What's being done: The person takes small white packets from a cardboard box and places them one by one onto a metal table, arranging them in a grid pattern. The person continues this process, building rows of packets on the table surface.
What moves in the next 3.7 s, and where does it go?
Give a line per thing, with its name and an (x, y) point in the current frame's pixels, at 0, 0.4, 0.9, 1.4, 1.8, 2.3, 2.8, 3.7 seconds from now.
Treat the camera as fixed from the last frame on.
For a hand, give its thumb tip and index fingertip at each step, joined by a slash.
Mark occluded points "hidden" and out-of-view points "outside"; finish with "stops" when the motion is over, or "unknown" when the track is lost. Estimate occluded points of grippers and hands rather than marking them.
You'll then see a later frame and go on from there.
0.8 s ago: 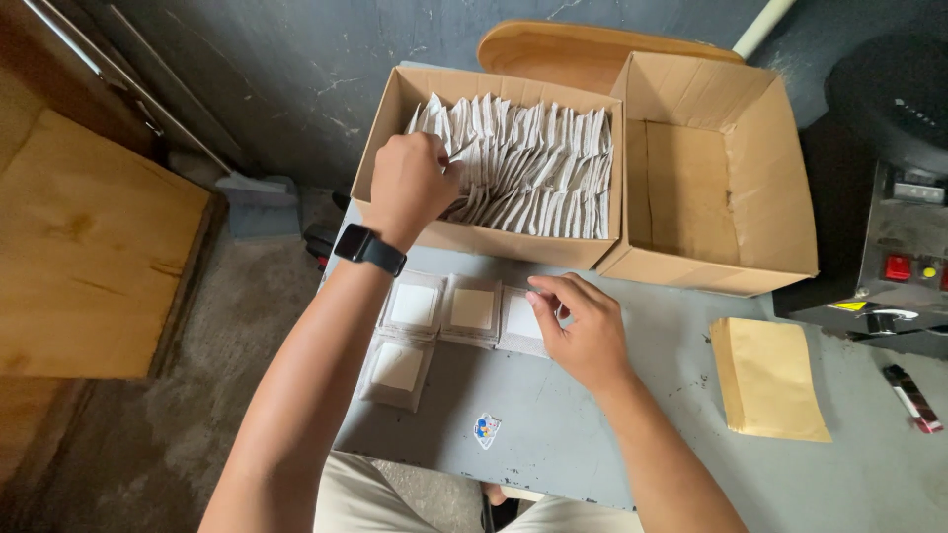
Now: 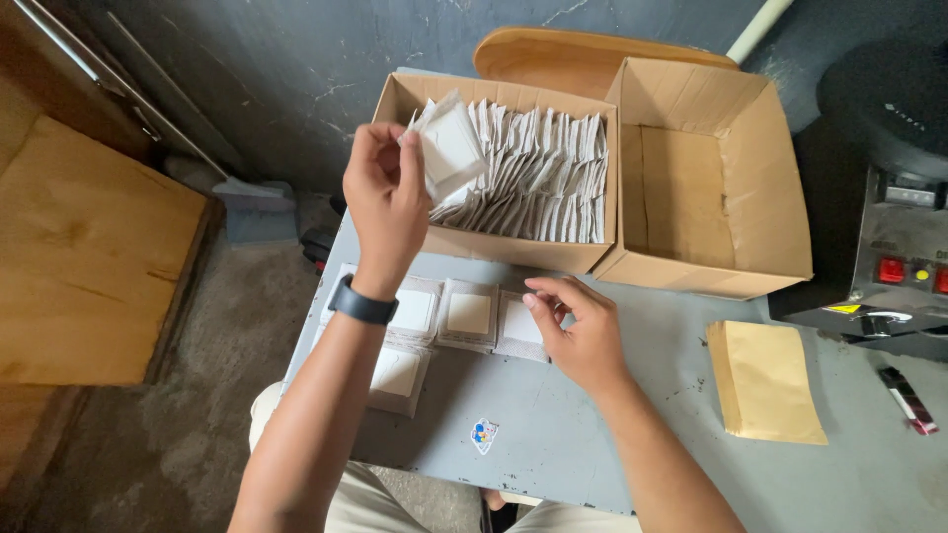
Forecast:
small white square packets: (447, 147) (539, 262) (541, 262) (547, 265) (554, 259) (538, 294) (514, 284) (540, 300)
left hand: (406, 138)/(410, 141) (521, 263)/(512, 249) (557, 292)/(544, 270) (558, 300)/(552, 283) (544, 297)/(534, 282) (543, 295)/(538, 279) (526, 269)/(526, 259) (532, 278)/(529, 275)
right hand: (530, 298)/(529, 285) (556, 289)/(548, 285) (574, 286)/(563, 284) (592, 276)/(581, 277) (579, 275)/(568, 282) (579, 280)/(574, 279) (546, 297)/(546, 296) (573, 279)/(564, 280)

